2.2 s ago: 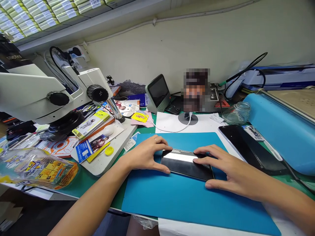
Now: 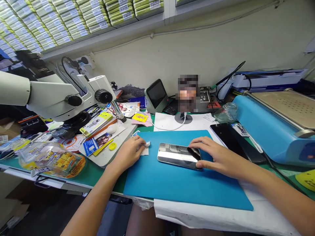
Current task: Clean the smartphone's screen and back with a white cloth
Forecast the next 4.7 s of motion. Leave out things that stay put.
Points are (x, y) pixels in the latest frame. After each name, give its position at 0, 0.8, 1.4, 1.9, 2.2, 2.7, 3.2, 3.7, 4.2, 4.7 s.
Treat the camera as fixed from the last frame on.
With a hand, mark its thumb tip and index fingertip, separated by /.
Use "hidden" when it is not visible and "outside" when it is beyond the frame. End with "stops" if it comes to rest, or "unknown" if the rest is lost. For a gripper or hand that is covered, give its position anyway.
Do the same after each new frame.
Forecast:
white cloth: (146, 148) (164, 147) (165, 145) (162, 145) (161, 153) (159, 153) (158, 153) (165, 154) (178, 143) (189, 149)
left hand: (145, 145)/(146, 147) (183, 172)/(177, 152) (183, 166)/(176, 148) (179, 164)/(173, 148) (177, 176)/(170, 155) (176, 177)/(168, 155) (177, 179)/(168, 156) (181, 183)/(177, 158) (208, 174)/(196, 151) (220, 186)/(204, 157)
right hand: (196, 163)/(187, 148) (196, 164)/(187, 148) (197, 163)/(188, 148) (196, 163)/(187, 147) (196, 163)/(186, 147) (196, 165)/(186, 147) (196, 165)/(185, 147) (196, 165)/(185, 147) (198, 161)/(186, 142) (203, 154)/(188, 141)

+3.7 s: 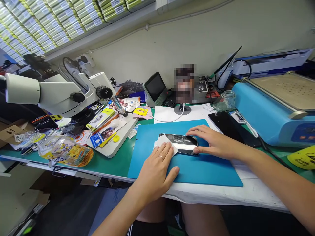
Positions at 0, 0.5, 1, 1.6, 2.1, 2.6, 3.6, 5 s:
white cloth: (164, 142) (177, 133) (186, 137) (198, 147) (199, 151) (195, 157) (198, 153) (166, 154)
left hand: (179, 166)/(175, 146) (204, 158)/(194, 138) (214, 167)/(201, 143) (216, 163)/(199, 137) (218, 168)/(200, 140) (212, 176)/(196, 146) (215, 173)/(199, 145) (173, 169)/(164, 146)
right hand: (192, 151)/(184, 136) (194, 147)/(185, 131) (198, 140)/(186, 130) (199, 138)/(187, 131) (200, 138)/(187, 131) (199, 136)/(186, 129) (200, 136)/(187, 128) (197, 137)/(186, 129)

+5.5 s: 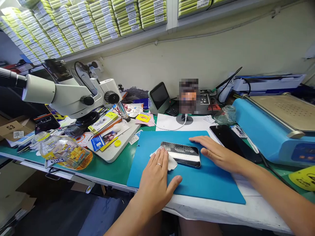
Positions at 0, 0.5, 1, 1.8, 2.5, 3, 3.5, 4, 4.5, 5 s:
white cloth: (168, 160) (169, 149) (169, 152) (170, 150) (169, 152) (171, 152) (176, 156) (179, 151) (189, 150) (186, 159)
left hand: (180, 176)/(167, 151) (183, 163)/(168, 142) (184, 164)/(168, 143) (186, 162)/(168, 142) (183, 162)/(167, 142) (191, 168)/(172, 145) (203, 177)/(181, 149) (219, 187)/(197, 153) (213, 175)/(195, 146) (206, 186)/(190, 153)
right hand: (199, 150)/(188, 140) (199, 149)/(188, 140) (199, 150)/(187, 140) (199, 150)/(187, 140) (199, 150)/(187, 140) (196, 169)/(186, 143) (195, 166)/(186, 143) (195, 165)/(187, 139) (198, 166)/(188, 139) (198, 163)/(189, 137)

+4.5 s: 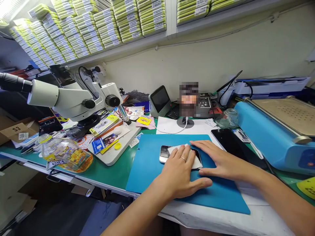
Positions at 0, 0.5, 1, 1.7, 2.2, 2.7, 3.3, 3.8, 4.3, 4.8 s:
white cloth: (190, 154) (186, 164) (169, 165) (172, 153) (187, 152) (180, 147) (182, 148) (190, 152) (169, 159) (168, 163)
left hand: (214, 181)/(196, 150) (207, 192)/(191, 157) (183, 188)/(172, 157) (187, 174)/(174, 147) (210, 176)/(192, 145) (221, 173)/(199, 144) (224, 175)/(202, 146) (207, 169)/(190, 145) (184, 177)/(170, 151) (183, 181)/(170, 154)
right hand: (198, 171)/(189, 142) (199, 168)/(189, 140) (199, 171)/(188, 142) (198, 169)/(186, 143) (198, 165)/(187, 142) (200, 158)/(190, 138) (200, 155)/(190, 138) (200, 155)/(189, 139) (197, 171)/(188, 142) (197, 171)/(187, 143)

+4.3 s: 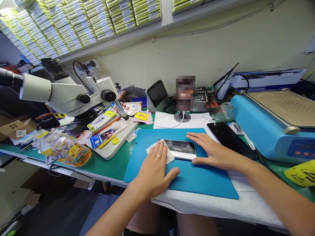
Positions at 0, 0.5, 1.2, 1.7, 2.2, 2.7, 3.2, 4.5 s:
white cloth: (165, 151) (164, 156) (187, 150) (183, 157) (163, 156) (160, 160) (160, 161) (154, 133)
left hand: (179, 168)/(167, 144) (179, 172)/(166, 147) (218, 177)/(194, 146) (199, 178)/(184, 149) (178, 175)/(165, 149) (173, 184)/(163, 154) (152, 160)/(156, 163) (153, 146)/(158, 140)
right hand: (192, 162)/(184, 135) (192, 163)/(184, 136) (197, 147)/(185, 134) (196, 147)/(185, 134) (196, 147)/(185, 133) (197, 147)/(186, 134) (174, 157)/(169, 138) (156, 156)/(159, 144)

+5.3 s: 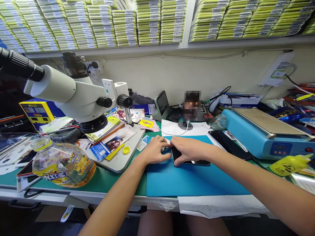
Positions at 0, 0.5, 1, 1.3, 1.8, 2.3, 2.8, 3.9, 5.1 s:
white cloth: (166, 141) (167, 141) (166, 142) (166, 143) (166, 140) (182, 150) (182, 158) (183, 161) (188, 153)
clear screen protector film: (177, 154) (177, 154) (206, 138) (206, 140) (200, 142) stops
left hand: (170, 155)/(174, 148) (169, 153)/(172, 148) (162, 144)/(163, 143) (163, 144)/(163, 146) (162, 138)/(162, 140) (187, 161)/(184, 152) (196, 176)/(184, 154) (198, 179)/(182, 155) (205, 168)/(188, 149)
right hand: (175, 165)/(175, 152) (176, 162)/(174, 151) (211, 135)/(207, 121) (220, 144)/(217, 131) (206, 140)/(207, 127) (200, 147)/(195, 143) (203, 145)/(196, 140) (202, 147)/(197, 146) (200, 150)/(194, 150)

